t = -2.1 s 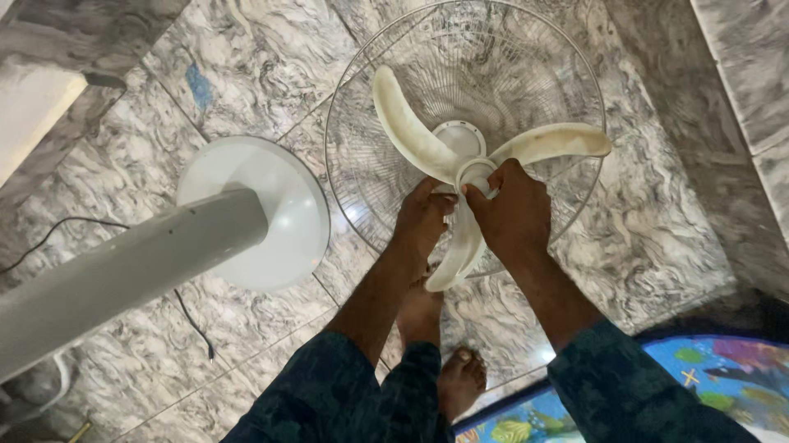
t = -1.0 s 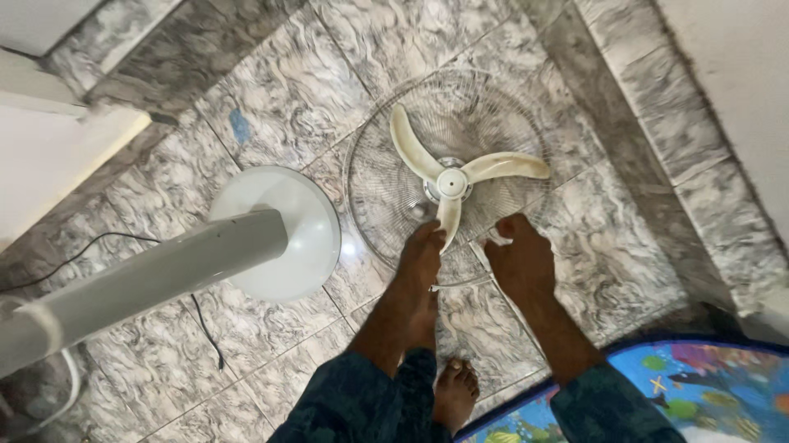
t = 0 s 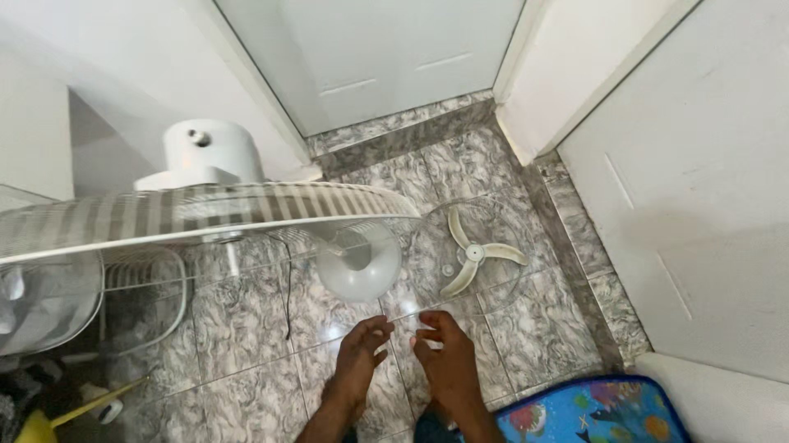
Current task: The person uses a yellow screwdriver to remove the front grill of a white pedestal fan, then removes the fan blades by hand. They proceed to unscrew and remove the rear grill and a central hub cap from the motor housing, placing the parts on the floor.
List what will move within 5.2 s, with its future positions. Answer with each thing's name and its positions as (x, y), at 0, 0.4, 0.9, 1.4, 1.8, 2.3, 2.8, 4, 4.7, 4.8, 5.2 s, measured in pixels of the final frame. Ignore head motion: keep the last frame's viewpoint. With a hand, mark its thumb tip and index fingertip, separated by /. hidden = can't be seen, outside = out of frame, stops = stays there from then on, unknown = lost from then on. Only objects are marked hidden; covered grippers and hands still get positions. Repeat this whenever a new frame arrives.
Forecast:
white wire rear fan grill: (210, 224) (210, 224) (210, 224) (232, 214) (237, 216) (238, 216) (238, 212) (242, 209) stops
white plastic grill lock nut: (223, 236) (223, 236) (223, 236) (221, 235) (214, 242) (208, 248) (206, 249) (211, 251) (229, 244) (238, 243) (224, 247)
left hand: (378, 334)/(385, 324) (291, 299)/(314, 289) (55, 355)/(68, 329) (32, 280)/outside (23, 284)/(24, 235) (22, 286)/(21, 240) (23, 270)/(24, 234) (26, 272)/(33, 233) (20, 269)/(27, 231) (26, 273)/(30, 233) (30, 268)/(35, 229)
right hand: (414, 341)/(422, 319) (338, 332)/(351, 313) (261, 249)/(294, 232) (256, 229)/(290, 226) (253, 229)/(283, 230) (247, 238)/(290, 228) (246, 245)/(279, 236) (250, 239)/(285, 227) (262, 238)/(298, 226) (286, 226)/(289, 235) (250, 235)/(288, 228)

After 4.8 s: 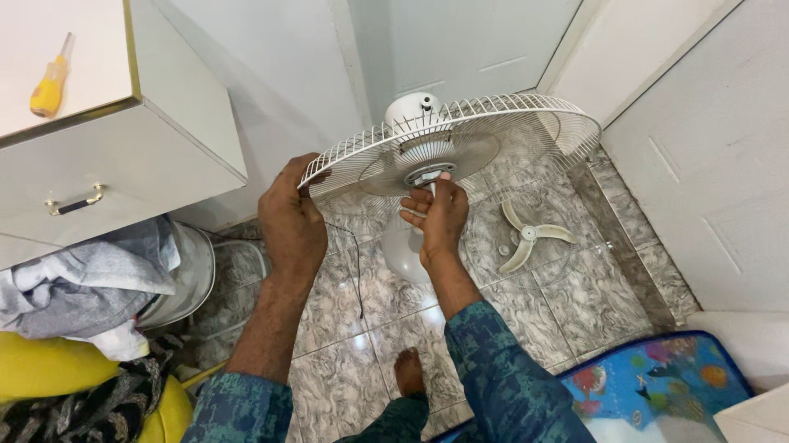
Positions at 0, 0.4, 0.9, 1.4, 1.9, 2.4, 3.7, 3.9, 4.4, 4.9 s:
right hand: (440, 175)/(432, 186) (416, 180)/(440, 177) (424, 174)/(443, 175) (447, 169)/(429, 179) (414, 183)/(450, 170) (436, 172)/(425, 185) (444, 171)/(422, 186) (431, 170)/(430, 178) (441, 172)/(420, 186) (415, 182)/(432, 179)

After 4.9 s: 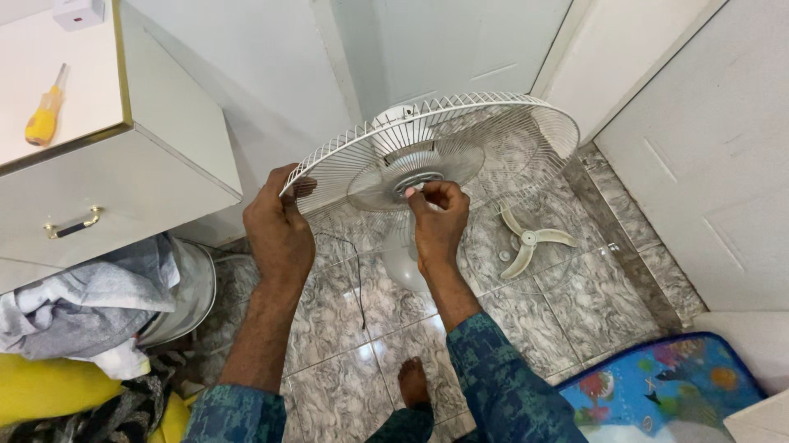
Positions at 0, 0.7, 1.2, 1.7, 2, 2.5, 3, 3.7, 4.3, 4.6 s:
white wire rear fan grill: (418, 167) (416, 167) (419, 169) (417, 167) (417, 169) (419, 169) (421, 171) (420, 173) (422, 196) (456, 215)
white plastic grill lock nut: (418, 188) (416, 188) (423, 188) (419, 188) (418, 189) (421, 190) (420, 191) (423, 193) (426, 215) (456, 229)
left hand: (287, 190)/(301, 166) (287, 188)/(300, 168) (289, 188)/(302, 167) (290, 186)/(302, 167) (289, 187)/(301, 165) (287, 194)/(301, 167) (289, 189)/(303, 166) (288, 190)/(302, 166) (292, 219)/(305, 190) (320, 227)/(331, 196)
right hand: (408, 190)/(425, 187) (407, 196)/(429, 185) (415, 188)/(431, 188) (413, 201)/(433, 184) (420, 184)/(419, 193) (414, 185)/(436, 186) (405, 194)/(439, 182) (407, 204)/(440, 186) (409, 225)/(440, 204) (436, 239)/(470, 219)

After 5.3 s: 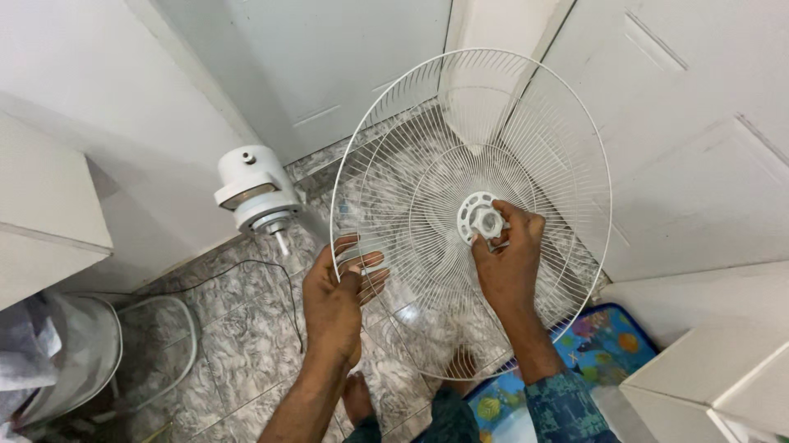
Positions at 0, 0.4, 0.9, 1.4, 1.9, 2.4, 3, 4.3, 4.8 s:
white wire rear fan grill: (478, 217) (519, 187) (497, 215) (467, 262) (461, 270) (459, 268) (459, 258) stops
white plastic grill lock nut: (488, 223) (528, 188) (503, 217) (471, 264) (463, 271) (459, 268) hidden hidden hidden
left hand: (359, 267)/(360, 237) (420, 243)/(416, 221) (425, 261)/(419, 247) (414, 292)/(411, 281) (414, 294)/(412, 286) (414, 293)/(414, 287) (401, 298)/(399, 297) (84, 340)/(101, 333) outside
right hand: (473, 239)/(494, 203) (517, 206)/(530, 167) (503, 234)/(504, 205) (469, 280)/(469, 258) (462, 289)/(463, 268) (460, 288)/(459, 268) (463, 285)/(463, 262) (149, 350)/(127, 319) outside

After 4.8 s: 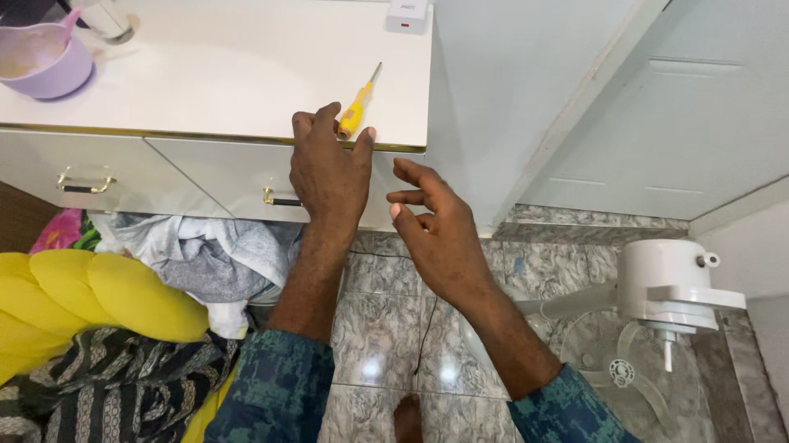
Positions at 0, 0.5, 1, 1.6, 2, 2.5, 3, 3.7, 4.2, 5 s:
yellow screwdriver: (357, 107) (458, 174) (669, 382) (710, 434) (697, 414) (692, 407) (694, 410) (708, 418) (717, 426) (734, 434)
left hand: (367, 133)/(335, 110) (446, 199)/(437, 179) (645, 414)/(642, 392) (641, 346)/(632, 341) (636, 325)/(619, 329) (642, 322)/(639, 334) (646, 320)/(646, 334) (660, 319)/(650, 341) (662, 309)/(642, 335) (663, 312)/(652, 344)
right hand: (397, 208)/(399, 161) (479, 220)/(480, 188) (645, 392)/(645, 355) outside/(688, 411) (704, 435)/(676, 393) (699, 428)/(673, 386) (685, 426)/(672, 389) (722, 438)/(682, 389) (698, 428)/(703, 395) (719, 430)/(734, 407)

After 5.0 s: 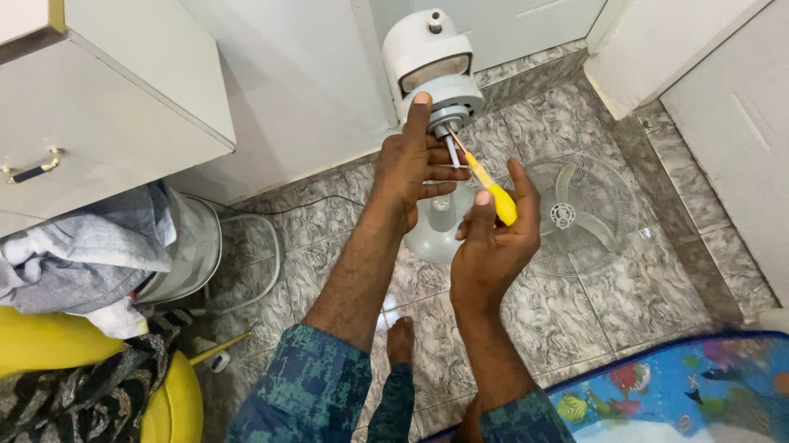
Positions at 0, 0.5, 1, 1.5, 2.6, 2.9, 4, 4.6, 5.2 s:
yellow screwdriver: (488, 186) (483, 192) (474, 193) (473, 187) (473, 187) (478, 186) (471, 184) (474, 184) (480, 192)
left hand: (418, 97)/(456, 147) (419, 98)/(453, 146) (418, 96)/(452, 143) (417, 97)/(453, 143) (417, 97)/(451, 142) (414, 96)/(452, 145) (404, 95)/(457, 128) stops
right hand: (485, 190)/(505, 164) (484, 194)/(485, 183) (476, 201)/(493, 187) (481, 201)/(485, 185) (479, 189)/(485, 179) (510, 189)/(485, 178) (470, 193)/(474, 177) (493, 187)/(481, 172) (475, 201)/(481, 182)

